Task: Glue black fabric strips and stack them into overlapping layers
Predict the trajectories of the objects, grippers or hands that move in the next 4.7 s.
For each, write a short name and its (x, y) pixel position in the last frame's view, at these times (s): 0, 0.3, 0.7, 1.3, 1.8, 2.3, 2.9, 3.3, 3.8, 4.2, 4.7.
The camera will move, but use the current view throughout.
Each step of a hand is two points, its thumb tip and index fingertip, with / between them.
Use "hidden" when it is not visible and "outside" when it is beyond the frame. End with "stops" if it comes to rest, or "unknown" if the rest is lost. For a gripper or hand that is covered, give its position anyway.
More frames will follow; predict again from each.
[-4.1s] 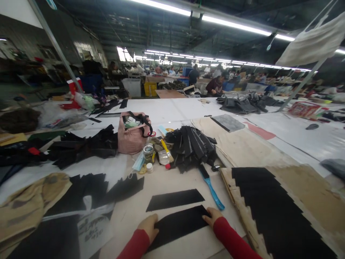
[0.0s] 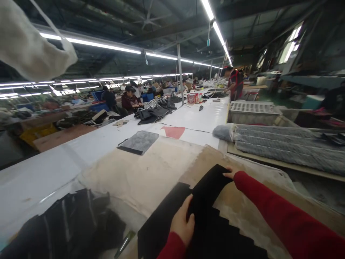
layered black fabric strips: (208, 189) (206, 171) (201, 168) stops
left hand: (190, 216)/(191, 198) (196, 185)/(199, 183) (194, 179)/(196, 178) (193, 180)/(195, 180) (185, 184)/(189, 182) outside unknown
right hand: (223, 174)/(223, 173) (218, 156)/(218, 156) (210, 153)/(210, 152) (207, 152)/(209, 149) (210, 155)/(208, 152) (163, 218)/(161, 209) outside outside outside outside outside

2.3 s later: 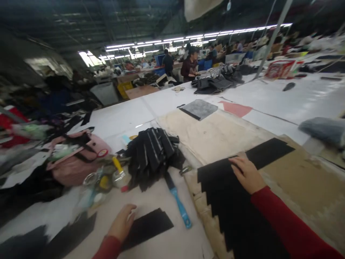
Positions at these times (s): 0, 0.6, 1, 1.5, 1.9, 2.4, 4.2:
layered black fabric strips: (148, 228) (129, 246) (130, 252) (133, 249) (133, 245) (133, 245) (278, 171)
left hand: (134, 213)/(137, 209) outside outside outside outside outside unknown
right hand: (233, 166)/(228, 160) (161, 252)/(153, 244) (159, 249)/(166, 240) (164, 242)/(166, 241) (164, 231)/(167, 228) (162, 230)/(166, 225) (312, 158)/(313, 158)

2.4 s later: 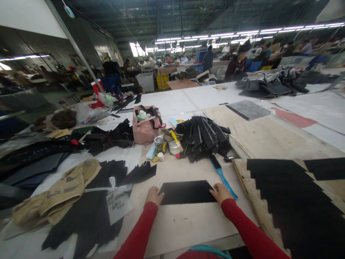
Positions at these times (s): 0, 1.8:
layered black fabric strips: (186, 192) (342, 190)
right hand: (211, 191)/(214, 189) outside

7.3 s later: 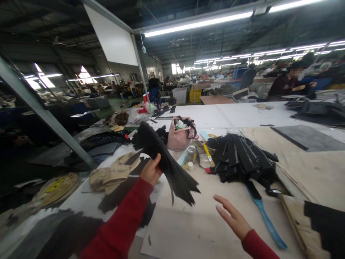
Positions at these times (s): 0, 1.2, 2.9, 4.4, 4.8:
thick bundle of black fabric strips: (164, 160) (216, 222) (220, 228) (217, 227) (218, 230)
single black fabric strip: hidden hidden (229, 195) (212, 194) (212, 194)
blue brush: (263, 214) (263, 214) (263, 214) outside outside
left hand: (159, 155)/(161, 152) (206, 236)/(209, 234) (210, 197)/(211, 192) (191, 225)/(198, 226) (193, 224)/(199, 225)
right hand: (218, 210)/(214, 201) (231, 235)/(227, 217) (245, 195)/(240, 197) outside outside

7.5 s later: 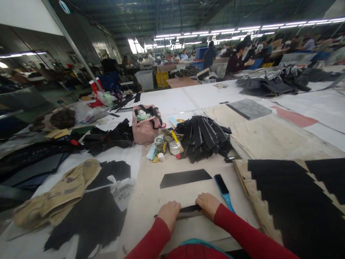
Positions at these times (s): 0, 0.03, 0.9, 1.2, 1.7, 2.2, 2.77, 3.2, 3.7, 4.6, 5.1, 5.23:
thick bundle of black fabric strips: (188, 211) (188, 208) (184, 178) (184, 180) (180, 179) (180, 173) (182, 183) (181, 201) stops
blue brush: (224, 193) (224, 193) (224, 193) (224, 193) (224, 193) (224, 193) (224, 193) (224, 193) (208, 200) (175, 216) (192, 201) (168, 198)
left hand: (173, 215)/(179, 211) (172, 212)/(177, 209) (172, 187)/(173, 174) (172, 189)/(173, 175) (166, 183)/(169, 180) (170, 173)/(170, 167) (178, 194)/(177, 182) (177, 209)/(176, 195) (178, 231)/(182, 215) (163, 214)/(163, 200) (163, 206)/(162, 192) (165, 200)/(163, 188)
right hand: (201, 211)/(199, 206) (202, 210)/(199, 206) (198, 185)/(196, 171) (198, 188)/(197, 178) (195, 180)/(193, 178) (191, 171)/(189, 165) (190, 195)/(188, 184) (208, 215)/(203, 203) unknown

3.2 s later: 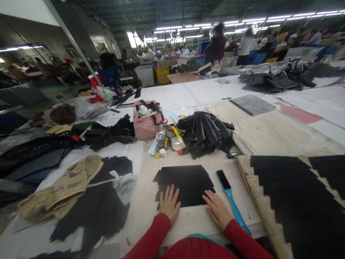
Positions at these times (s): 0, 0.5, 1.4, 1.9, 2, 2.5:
blue brush: (230, 196) (212, 201) (177, 209) (195, 195) (170, 193) (174, 181)
left hand: (179, 203)/(178, 190) (180, 224)/(184, 210) (165, 209)/(165, 195) (165, 200)/(164, 187) (167, 195)/(165, 183) (168, 194)/(166, 183)

